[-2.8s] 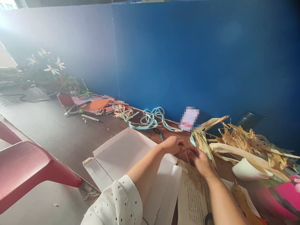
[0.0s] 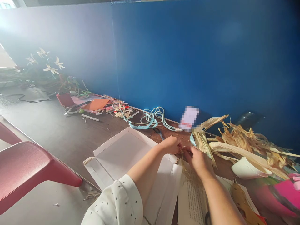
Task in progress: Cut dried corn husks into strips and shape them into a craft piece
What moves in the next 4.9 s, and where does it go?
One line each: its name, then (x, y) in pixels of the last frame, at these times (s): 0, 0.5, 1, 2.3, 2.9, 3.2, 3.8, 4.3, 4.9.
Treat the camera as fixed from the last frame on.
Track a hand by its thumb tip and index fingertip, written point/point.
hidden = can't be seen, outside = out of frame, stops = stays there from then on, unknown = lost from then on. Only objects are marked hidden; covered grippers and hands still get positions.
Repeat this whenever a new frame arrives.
narrow dried corn husk strip: (182, 153) (182, 154) (182, 153) (184, 152) (190, 152) (190, 149) (193, 150) (191, 149) (193, 151)
left hand: (179, 151)/(181, 152) (179, 151)/(181, 152) (179, 151)/(181, 153) (184, 149)/(184, 150) (191, 149)/(190, 150) (189, 148)/(189, 148) (192, 150)/(191, 149) (191, 148)/(190, 148) (189, 148)/(190, 149)

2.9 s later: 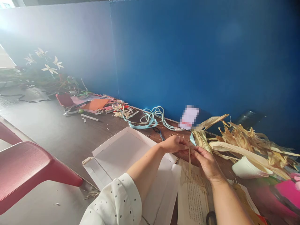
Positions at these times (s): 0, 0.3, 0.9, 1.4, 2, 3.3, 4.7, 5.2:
narrow dried corn husk strip: (189, 151) (190, 148) (192, 149) (191, 149) (193, 151) (191, 145) (190, 144) (190, 143)
left hand: (191, 149)/(190, 150) (189, 148)/(189, 148) (191, 149)/(190, 149) (190, 148)/(190, 148) (189, 147)/(190, 148) (195, 146)/(189, 145) (194, 142)/(188, 143) (193, 143)/(188, 144)

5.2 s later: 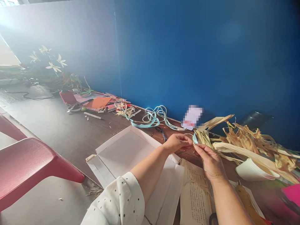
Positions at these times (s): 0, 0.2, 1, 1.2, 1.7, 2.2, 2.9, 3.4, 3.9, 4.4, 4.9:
narrow dried corn husk strip: (193, 143) (194, 145) (194, 146) (193, 146) (191, 153) (187, 155) (186, 155) (192, 155) (196, 153) (188, 156) (183, 156)
left hand: (197, 143)/(191, 144) (196, 145)/(192, 143) (192, 145)/(193, 145) (191, 144)/(192, 146) (187, 147)/(188, 148) (183, 150)/(186, 153) (183, 151)/(185, 153) (187, 147)/(187, 148) (186, 149)/(186, 151) (185, 147)/(185, 148) (185, 150)/(184, 150)
right hand: (196, 145)/(194, 145) (196, 145)/(195, 146) (195, 146)/(193, 147) (194, 147)/(192, 148) (191, 150)/(189, 149) (189, 154)/(187, 153) (188, 154)/(187, 154) (191, 149)/(191, 150) stops

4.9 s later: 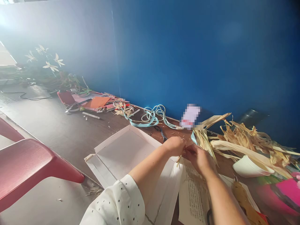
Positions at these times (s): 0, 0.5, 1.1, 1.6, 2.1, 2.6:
narrow dried corn husk strip: (181, 154) (183, 152) (185, 150) (187, 150) (186, 150) (189, 147)
left hand: (183, 148)/(182, 148) (182, 146)/(183, 147) (183, 146)/(184, 148) (185, 145)/(186, 147) (185, 147)/(185, 151) (188, 146)/(190, 146)

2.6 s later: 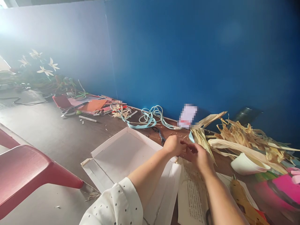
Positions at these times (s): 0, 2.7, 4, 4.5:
left hand: (186, 146)/(188, 146) (190, 142)/(185, 145) (192, 140)/(187, 141) (192, 140)/(187, 141)

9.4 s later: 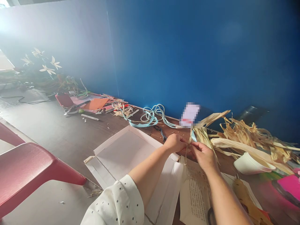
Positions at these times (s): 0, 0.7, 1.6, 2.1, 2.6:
narrow dried corn husk strip: (189, 143) (189, 143) (188, 141) (199, 142) (210, 139)
left hand: (187, 146)/(186, 148) (186, 146)/(186, 148) (186, 146)/(185, 146) (169, 135)/(171, 135) (164, 124)/(164, 125)
right hand: (189, 144)/(189, 145) (188, 146)/(189, 148) (187, 147)/(189, 148) (206, 140)/(207, 143) (210, 140)/(211, 142)

